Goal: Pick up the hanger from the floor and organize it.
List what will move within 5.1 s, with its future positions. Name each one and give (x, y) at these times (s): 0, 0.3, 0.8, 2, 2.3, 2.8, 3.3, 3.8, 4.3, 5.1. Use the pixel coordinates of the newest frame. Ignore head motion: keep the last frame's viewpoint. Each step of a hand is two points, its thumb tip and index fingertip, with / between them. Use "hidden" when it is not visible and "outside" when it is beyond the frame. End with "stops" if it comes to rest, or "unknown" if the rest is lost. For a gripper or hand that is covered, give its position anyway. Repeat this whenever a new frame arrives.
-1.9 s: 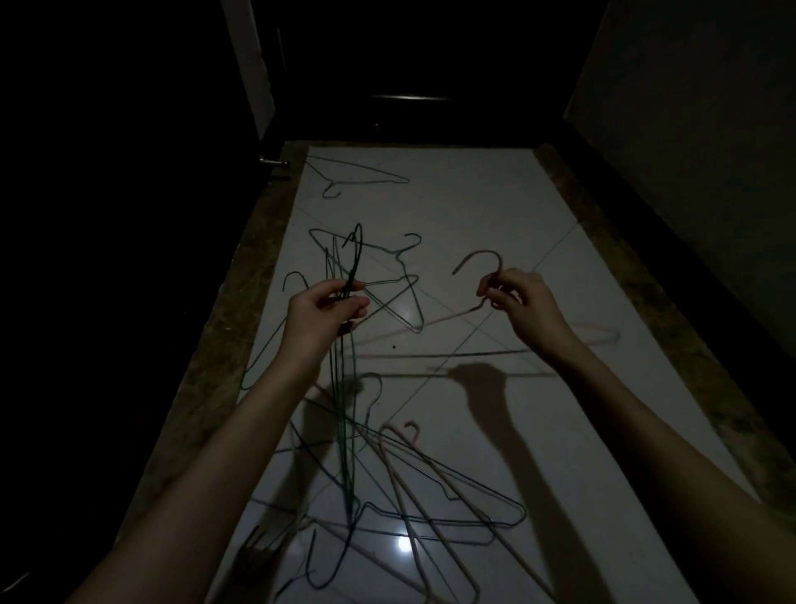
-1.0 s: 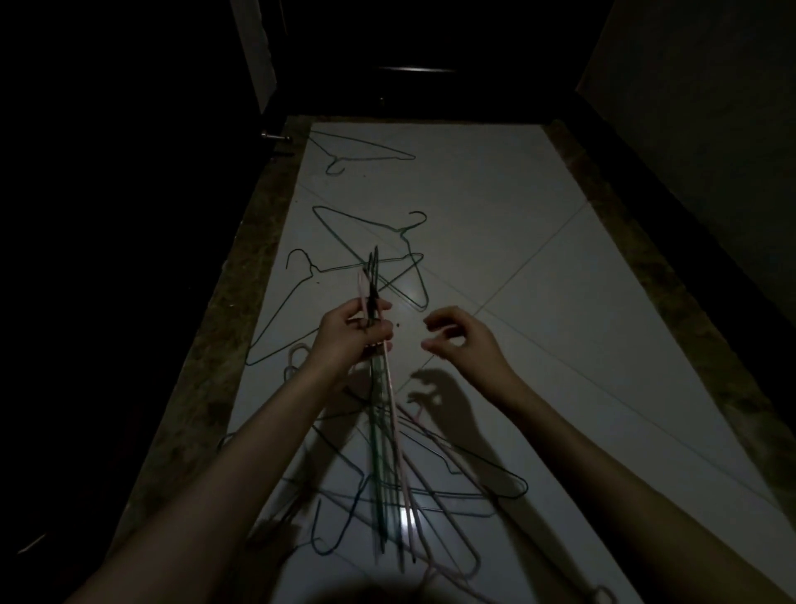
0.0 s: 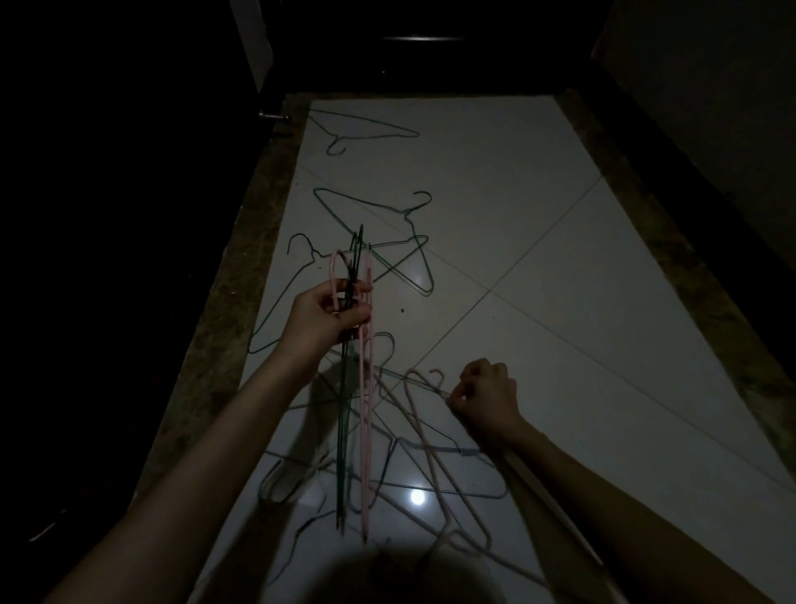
bunch of assorted hangers: (353, 386) (364, 368) (365, 383) (402, 364) (417, 362) (415, 392) (407, 387) (409, 388) (408, 386) (405, 255)
pink hanger: (366, 399) (375, 380) (375, 393) hidden hidden hidden hidden hidden hidden hidden
dark teal wire hanger: (410, 417) (476, 350) (481, 353) (443, 356) (439, 369) (431, 416) (429, 414) (430, 410) hidden hidden
pink hanger: (479, 471) (479, 471) (479, 471) hidden hidden (543, 430) (556, 422) (564, 375) (571, 355) (636, 219)
left hand: (367, 308)/(371, 287) (369, 294)/(373, 274) (374, 308)/(372, 294) (397, 289)/(395, 276) (415, 294)/(408, 268) (424, 312)/(425, 296) (415, 317)/(414, 298) (417, 316)/(417, 299) (412, 309)/(412, 292) (410, 150)/(411, 126)
right hand: (453, 391)/(459, 395) (503, 347)/(509, 333) (465, 386)/(464, 372) (405, 291)/(409, 286) (418, 306)/(409, 301) (499, 441)/(494, 427) (514, 434)/(502, 425) (525, 391)/(516, 389) (548, 386)/(542, 386) (562, 275)/(561, 271)

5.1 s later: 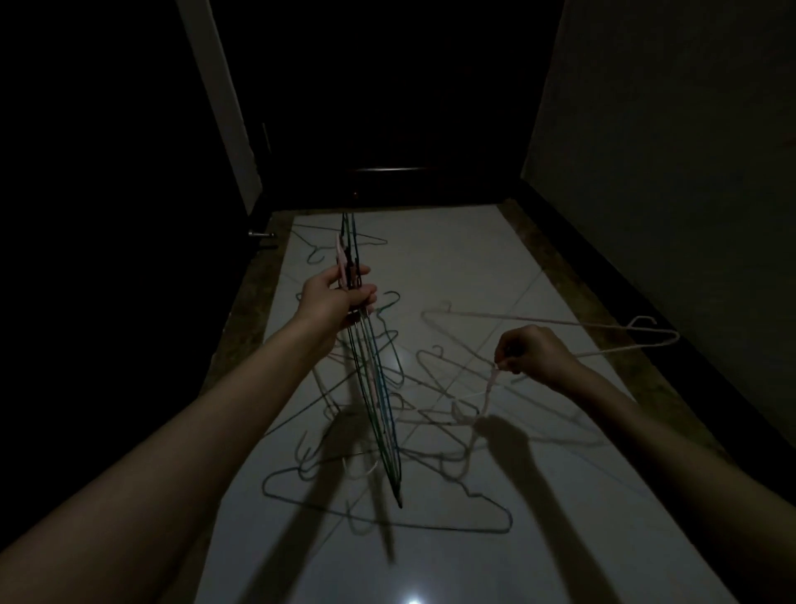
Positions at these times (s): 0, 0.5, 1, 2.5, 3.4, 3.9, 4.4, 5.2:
bunch of assorted hangers: (369, 367) (374, 362) (391, 361) (297, 437) (290, 410) (277, 406) (272, 406) (264, 395)
pink hanger: (529, 339) (501, 377) (429, 337) hidden hidden hidden hidden hidden
white wire hanger with large hook: hidden hidden hidden (409, 453) (405, 380) (395, 367) (282, 401) (262, 410)
left hand: (368, 289)/(369, 271) (382, 289)/(383, 276) (393, 303)/(389, 288) (303, 380)/(304, 360) (298, 348)/(290, 331) (283, 336)/(274, 324) (271, 349)/(264, 327) (259, 352)/(247, 334)
right hand: (501, 370)/(499, 367) (483, 334)/(479, 332) (402, 289)/(403, 288) (415, 501)/(403, 481) (432, 319)/(424, 321) (411, 306)/(401, 302) (279, 335)/(279, 334) (331, 406)/(332, 393)

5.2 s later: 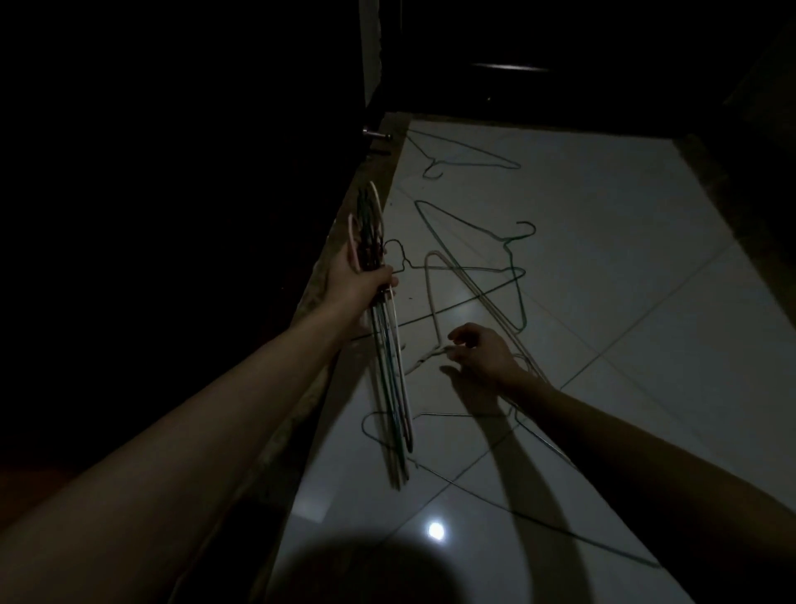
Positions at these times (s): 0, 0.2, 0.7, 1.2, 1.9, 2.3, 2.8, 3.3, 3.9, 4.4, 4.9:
bunch of assorted hangers: (386, 326) (379, 336) (364, 352) (412, 348) (451, 350) (452, 361) (448, 361) (453, 358) (519, 352) (520, 344) (471, 331)
grey notched wire hanger: (504, 463) (504, 463) (504, 463) (504, 463) (504, 463) (504, 463) (516, 451) (588, 372) (584, 358) (557, 363) hidden
left hand: (390, 274)/(375, 248) (387, 272)/(357, 245) (379, 283)/(371, 266) (432, 285)/(422, 257) (463, 289)/(450, 268) (462, 300)/(452, 273) (461, 300)/(442, 266) (470, 286)/(466, 261) (531, 276)/(520, 255) (526, 270)/(514, 253) (472, 258)/(451, 241)
right hand: (448, 354)/(450, 339) (444, 370)/(449, 347) (468, 338)/(456, 329) (467, 284)/(464, 266) (516, 344)/(517, 331) (521, 433)/(530, 412) (537, 417)/(536, 417) (581, 352)/(579, 350) (546, 286)/(554, 286) (530, 288)/(528, 285) (482, 321)/(476, 300)

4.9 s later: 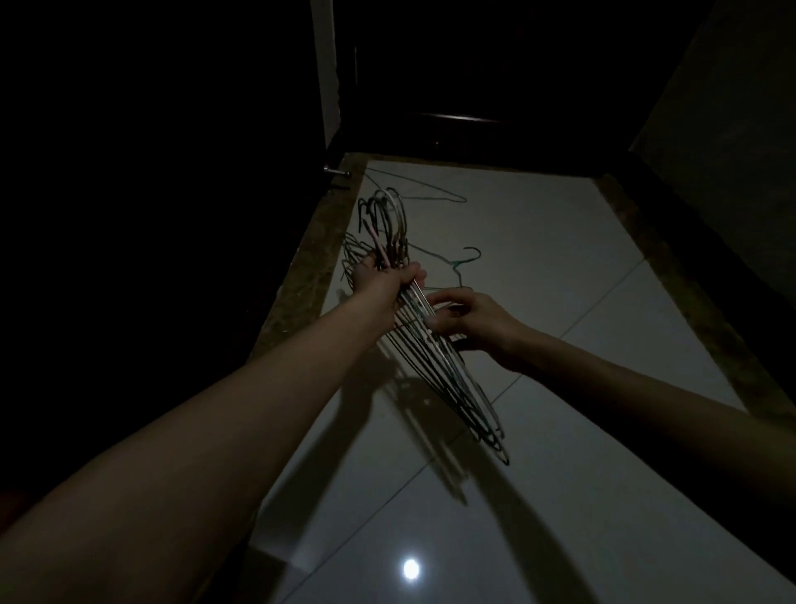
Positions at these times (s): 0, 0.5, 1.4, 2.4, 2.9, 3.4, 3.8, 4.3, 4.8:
bunch of assorted hangers: (418, 334) (382, 297) (395, 302) (402, 287) (402, 274) (390, 274) (389, 284) (389, 293) (392, 298)
green wire hanger: (438, 281) (438, 281) (434, 279) (488, 223) (450, 236) (409, 271) (412, 284) (411, 302) (412, 308)
dark wire hanger: (397, 306) (397, 306) (397, 306) (397, 306) (397, 306) (397, 306) (397, 306) (397, 306) (412, 316)
left hand: (416, 272)/(398, 258) (388, 248)/(378, 227) (393, 263)/(386, 239) (395, 246)/(389, 222) (393, 230)/(382, 210) (376, 238)/(360, 218) (379, 231)/(361, 221) (372, 250)/(362, 231) (378, 255)/(369, 238)
right hand: (425, 324)/(420, 307) (463, 317)/(476, 305) (474, 323)/(475, 329) (536, 259)/(529, 257) (485, 256)/(481, 251) (459, 294)/(451, 291) (452, 299)/(442, 295) (452, 297)/(450, 288) (454, 307)/(452, 304)

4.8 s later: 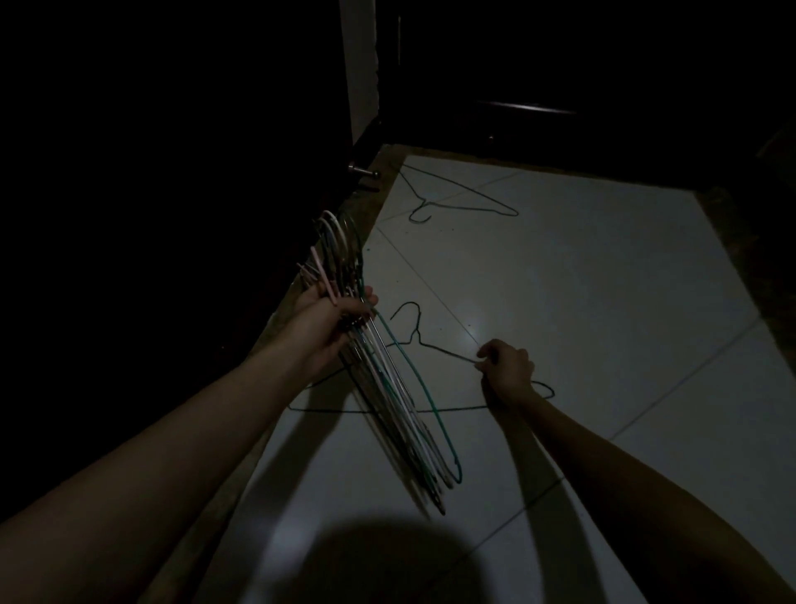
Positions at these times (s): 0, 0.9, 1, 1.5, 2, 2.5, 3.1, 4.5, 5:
bunch of assorted hangers: (383, 371) (410, 331) (413, 323) (422, 279) (424, 258) (384, 221) (387, 241) (390, 249) (394, 246)
green wire hanger: (413, 380) (439, 332) (442, 324) hidden hidden hidden hidden hidden hidden
dark wire hanger: (419, 377) (477, 292) (471, 290) (484, 261) (469, 246) hidden hidden hidden hidden
dark green wire hanger: (446, 194) (446, 194) (446, 194) (446, 194) (446, 194) (446, 194) (446, 194) (449, 212) (426, 235)
left hand: (368, 313)/(363, 284) (392, 273)/(382, 233) (397, 267)/(384, 226) (412, 208)/(392, 181) (425, 182)/(410, 169) (387, 151)/(379, 143) (384, 186)/(374, 178) (382, 210)/(369, 191) (382, 203)/(369, 190)
right hand: (479, 363)/(478, 359) (474, 300)/(474, 298) (464, 298)/(464, 298) (452, 259)/(447, 260) (454, 241)/(451, 235) (405, 205)/(406, 197) (432, 225)/(450, 209) (431, 212)/(431, 211) (426, 179)/(425, 173)

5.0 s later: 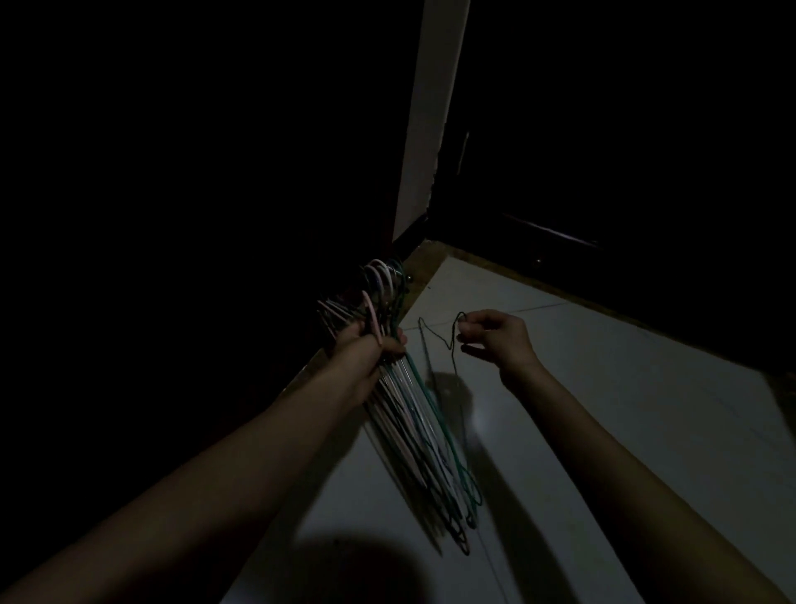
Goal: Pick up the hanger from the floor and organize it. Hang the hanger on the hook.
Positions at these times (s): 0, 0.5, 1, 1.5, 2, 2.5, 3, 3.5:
bunch of assorted hangers: (405, 405) (407, 398) (416, 386) (407, 333) outside hidden hidden hidden
dark green wire hanger: (448, 380) (413, 372) (417, 360) hidden hidden hidden hidden hidden
left hand: (402, 353)/(392, 326) (405, 351)/(398, 323) (409, 348)/(400, 308) (415, 294)/(383, 257) outside unknown
right hand: (461, 328)/(461, 324) (441, 296)/(434, 296) (426, 286)/(419, 281) (404, 332)/(423, 282) outside unknown

